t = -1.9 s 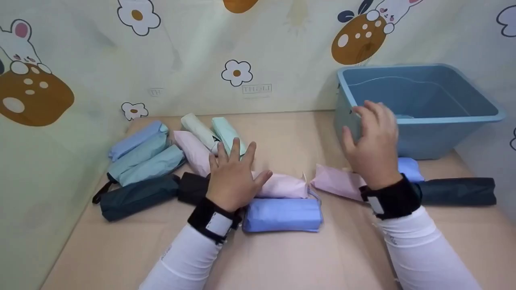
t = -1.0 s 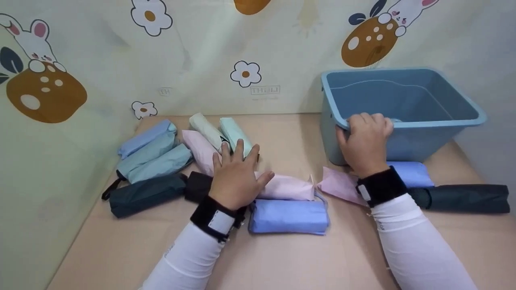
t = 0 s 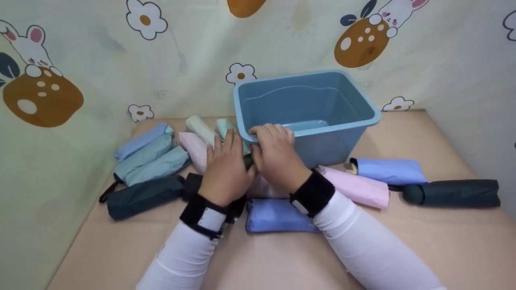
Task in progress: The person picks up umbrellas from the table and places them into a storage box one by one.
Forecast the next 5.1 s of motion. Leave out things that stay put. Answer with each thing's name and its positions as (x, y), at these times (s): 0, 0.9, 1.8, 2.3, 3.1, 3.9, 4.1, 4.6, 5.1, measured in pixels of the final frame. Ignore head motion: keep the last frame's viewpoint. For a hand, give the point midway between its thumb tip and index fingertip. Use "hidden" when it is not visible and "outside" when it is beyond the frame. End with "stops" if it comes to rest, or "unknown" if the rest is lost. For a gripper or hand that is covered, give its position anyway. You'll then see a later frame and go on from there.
dark green folded umbrella: (453, 193) (453, 193) (447, 177) (447, 166) (406, 93) (342, 85) (336, 90) (333, 100) (328, 107)
left hand: (244, 149) (267, 146) stops
right hand: (250, 142) (415, 161) (424, 177) (434, 174) (393, 113) (337, 92) (333, 99) (330, 106) (325, 118)

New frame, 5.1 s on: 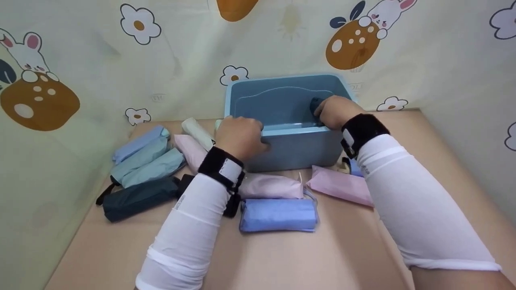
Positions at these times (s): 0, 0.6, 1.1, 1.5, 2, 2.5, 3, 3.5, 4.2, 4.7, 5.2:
dark green folded umbrella: (318, 108) (316, 121) (315, 124) (306, 120) stops
blue folded umbrella with cream handle: (353, 168) (353, 168) (353, 168) (353, 168) (353, 168) (353, 168) (353, 168) (353, 168) (353, 168) (369, 166) (369, 166)
right hand: (317, 119) (322, 127) (322, 127) (322, 124) (324, 123) (321, 104) (335, 117) (346, 116) (364, 145) (369, 170) (369, 169)

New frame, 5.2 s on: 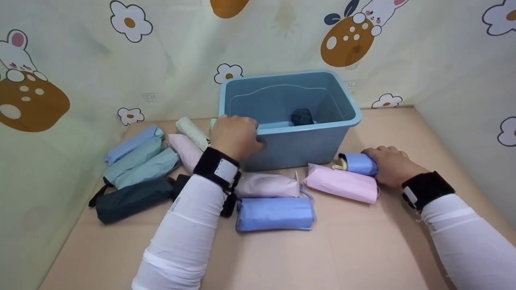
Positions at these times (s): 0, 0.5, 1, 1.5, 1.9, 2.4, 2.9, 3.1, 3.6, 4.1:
blue folded umbrella with cream handle: (365, 164) (369, 158) (368, 145) (365, 140) (354, 133) (325, 102) (310, 77) (310, 75) (307, 78) (301, 89)
right hand: (364, 166) (370, 161) (373, 147) (372, 145) (367, 137) (343, 107) (318, 84) (318, 83) (316, 87) (314, 97)

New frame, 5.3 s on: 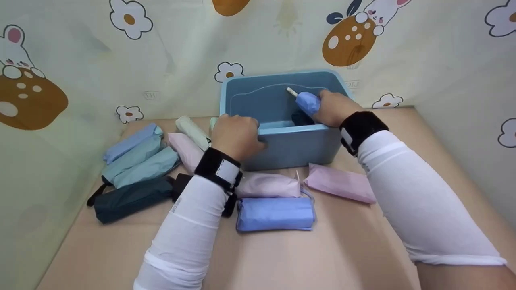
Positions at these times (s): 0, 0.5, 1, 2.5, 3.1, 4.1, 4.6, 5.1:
blue folded umbrella with cream handle: (310, 103) (310, 107) (310, 109) (309, 113) (309, 115) (314, 116) stops
right hand: (315, 108) (314, 110) (315, 113) (315, 119) (316, 115) (317, 105) (321, 110) (326, 118)

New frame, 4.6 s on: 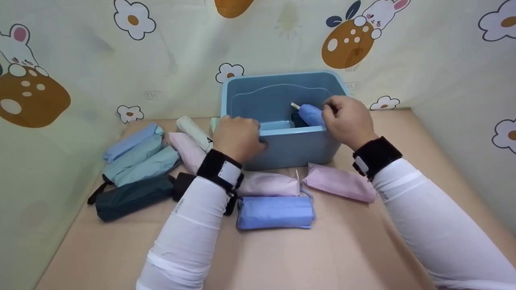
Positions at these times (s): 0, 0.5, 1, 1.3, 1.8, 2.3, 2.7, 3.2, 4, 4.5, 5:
right hand: (321, 110) (325, 118) (319, 130) (302, 147) (281, 178) (275, 186) (274, 184) (270, 181) stops

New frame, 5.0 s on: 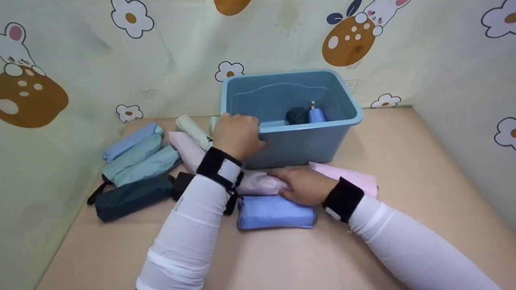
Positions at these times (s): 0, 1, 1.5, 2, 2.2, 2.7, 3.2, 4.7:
pale pink folded umbrella: (267, 184) (267, 184) (267, 184) (266, 184) (266, 183) (266, 183) (271, 170) (310, 92)
right hand: (269, 184) (268, 187) (269, 187) (268, 185) (268, 188) (271, 184) (279, 171) (319, 100)

